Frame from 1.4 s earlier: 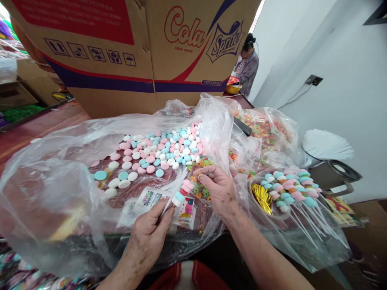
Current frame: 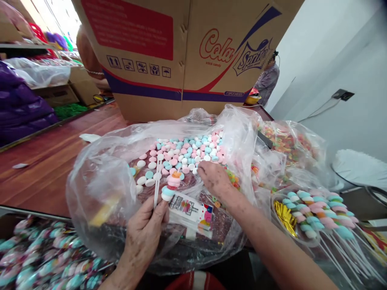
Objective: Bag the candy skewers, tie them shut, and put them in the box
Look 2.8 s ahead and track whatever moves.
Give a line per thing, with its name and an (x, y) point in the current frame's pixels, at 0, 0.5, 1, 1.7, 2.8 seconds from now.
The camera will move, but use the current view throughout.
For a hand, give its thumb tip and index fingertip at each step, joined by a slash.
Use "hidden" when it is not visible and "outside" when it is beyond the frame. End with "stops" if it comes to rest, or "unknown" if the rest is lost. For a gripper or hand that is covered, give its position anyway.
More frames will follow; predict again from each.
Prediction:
marshmallow candy skewer: (171, 186) (166, 186) (169, 188) (180, 190) (183, 187)
white skewer stick for marshmallows: (158, 177) (151, 185) (155, 186) (172, 186) (175, 187)
plain white stick: (157, 179) (149, 186) (154, 186) (170, 186) (173, 187)
orange gummy ring: (176, 175) (170, 173) (174, 175) (187, 179) (190, 179)
left hand: (166, 202)/(168, 202) (162, 201)/(165, 205) (162, 204)/(166, 204) (171, 204)/(173, 211) (174, 204)/(175, 210)
right hand: (200, 169)/(196, 171) (198, 170)/(192, 167) (194, 169)/(188, 165) (191, 174)/(189, 168) (192, 174)/(194, 168)

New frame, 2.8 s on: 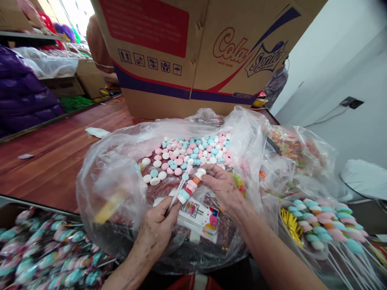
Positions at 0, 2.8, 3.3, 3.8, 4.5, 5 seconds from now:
marshmallow candy skewer: (189, 188) (371, 206) (338, 203) (342, 209) hidden hidden
white skewer stick for marshmallows: (181, 187) hidden hidden (204, 176) (215, 188) (166, 182)
plain white stick: (178, 187) hidden hidden (202, 175) (210, 187) (154, 180)
white marshmallow: (201, 172) (365, 193) (336, 191) hidden hidden hidden
right hand: (200, 176)/(201, 169) (363, 201)/(360, 189) (347, 202)/(337, 189) (341, 206)/(335, 197) (213, 196)/(214, 203) (183, 174)/(174, 174)

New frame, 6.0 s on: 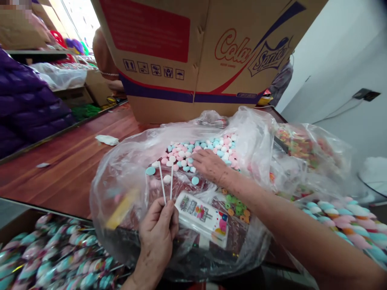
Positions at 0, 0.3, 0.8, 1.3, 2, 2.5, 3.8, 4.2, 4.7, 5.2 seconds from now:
white skewer stick for marshmallows: (172, 181) (179, 185) (184, 184) (185, 184) (187, 182) (187, 183) (202, 193) (209, 195) stops
plain white stick: (162, 182) (172, 183) (176, 183) (178, 182) (179, 183) (180, 184) (195, 193) (205, 193) (203, 194) (203, 195)
pink and blue marshmallow pair: hidden hidden hidden hidden hidden (212, 184) (215, 178) (225, 177) (222, 179) (216, 180)
left hand: (174, 201)/(174, 210) (179, 200)/(178, 211) (183, 201)/(182, 210) (184, 202)/(183, 210) (184, 203)/(184, 209) (185, 203)/(184, 212) (194, 211)/(192, 218) (199, 211)/(196, 222) (198, 212)/(198, 219) (203, 215)/(204, 225)
right hand: (195, 167)/(194, 169) (203, 168)/(200, 166) (216, 167)/(212, 165) (229, 175)/(222, 175) (224, 183)/(216, 185) (215, 186)/(209, 182) (216, 181)/(216, 178) (227, 178)/(229, 175) (223, 182)/(223, 176) (219, 186)/(214, 179)

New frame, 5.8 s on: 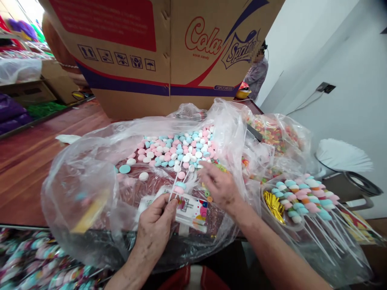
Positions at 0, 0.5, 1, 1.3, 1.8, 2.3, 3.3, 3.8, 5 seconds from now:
white skewer stick for marshmallows: (180, 186) (181, 188) (181, 188) (181, 188) (185, 190) (187, 191) (187, 195) (170, 183) (177, 184)
plain white stick: (175, 182) (174, 186) (175, 188) (175, 188) (180, 187) (183, 187) (184, 191) (161, 182) (169, 182)
pink and blue marshmallow pair: (179, 188) (180, 188) (181, 188) (181, 188) (184, 191) (187, 193) (186, 196) (170, 186) (176, 187)
orange gummy ring: hidden hidden hidden hidden hidden (201, 169) (190, 189) (173, 176) (180, 178)
left hand: (177, 200)/(177, 209) (178, 201)/(177, 211) (177, 202)/(179, 209) (178, 203)/(179, 210) (179, 205)/(181, 209) (180, 205)/(184, 208) (182, 205)/(185, 208) (170, 199)/(170, 207) (172, 199)/(174, 210)
right hand: (201, 176)/(194, 168) (204, 183)/(204, 186) (207, 182)/(205, 183) (203, 185)/(203, 188) (201, 179)/(198, 181) (202, 171)/(199, 168) (192, 192)/(189, 189) (191, 170)/(185, 170) (187, 167)/(189, 165)

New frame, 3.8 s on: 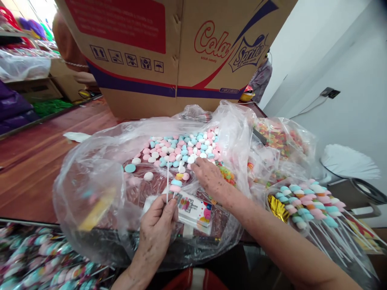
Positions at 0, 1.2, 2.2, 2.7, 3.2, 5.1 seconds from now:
white skewer stick for marshmallows: (177, 184) (183, 185) (187, 187) (186, 187) (184, 185) (179, 183)
plain white stick: (167, 182) (176, 182) (182, 184) (181, 183) (177, 181) (170, 181)
pink and blue marshmallow pair: (176, 186) (182, 187) (186, 190) (185, 188) (182, 190) (177, 187)
orange gummy ring: (179, 176) (186, 179) (191, 181) (189, 180) (185, 184) (180, 180)
white and pink marshmallow pair: hidden (195, 166) (198, 167) (192, 171) (188, 177) (182, 174)
left hand: (176, 200)/(176, 208) (179, 200)/(180, 211) (183, 201)/(185, 210) (181, 201)/(181, 213) (179, 199)/(178, 213) (176, 199)/(177, 208)
right hand: (196, 171)/(190, 171) (193, 168)/(194, 166) (198, 169)/(197, 163) (195, 175)/(187, 168) (198, 176)/(190, 165) (217, 176)/(212, 179)

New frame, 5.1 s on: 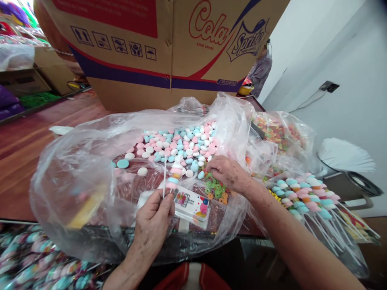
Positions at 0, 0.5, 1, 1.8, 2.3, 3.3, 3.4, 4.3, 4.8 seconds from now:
white skewer stick for marshmallows: (174, 179) (174, 179) (175, 180) (176, 180) (177, 180) (192, 187) stops
plain white stick: (164, 176) (165, 176) (166, 176) (167, 180) (169, 180) (183, 188) (183, 188) (184, 187) (185, 190)
pink and blue marshmallow pair: (172, 183) (172, 183) (173, 183) (174, 183) (175, 183) (189, 191) stops
orange gummy ring: (175, 176) (175, 176) (176, 176) (178, 176) (178, 177) (193, 185) stops
white and pink marshmallow pair: (177, 169) (177, 169) (178, 169) (180, 170) (180, 170) (196, 180) (196, 180) (197, 180) (199, 184)
green gummy ring: hidden hidden hidden hidden hidden (206, 168) (206, 168) (203, 170) (203, 177)
right hand: (214, 171)/(208, 174) (207, 183)/(209, 185) (209, 178)/(208, 182) (210, 190)/(208, 196) (209, 195)/(208, 199) (207, 172)/(203, 165) (207, 171)/(203, 165) (205, 175)/(205, 170) (206, 180)/(202, 176)

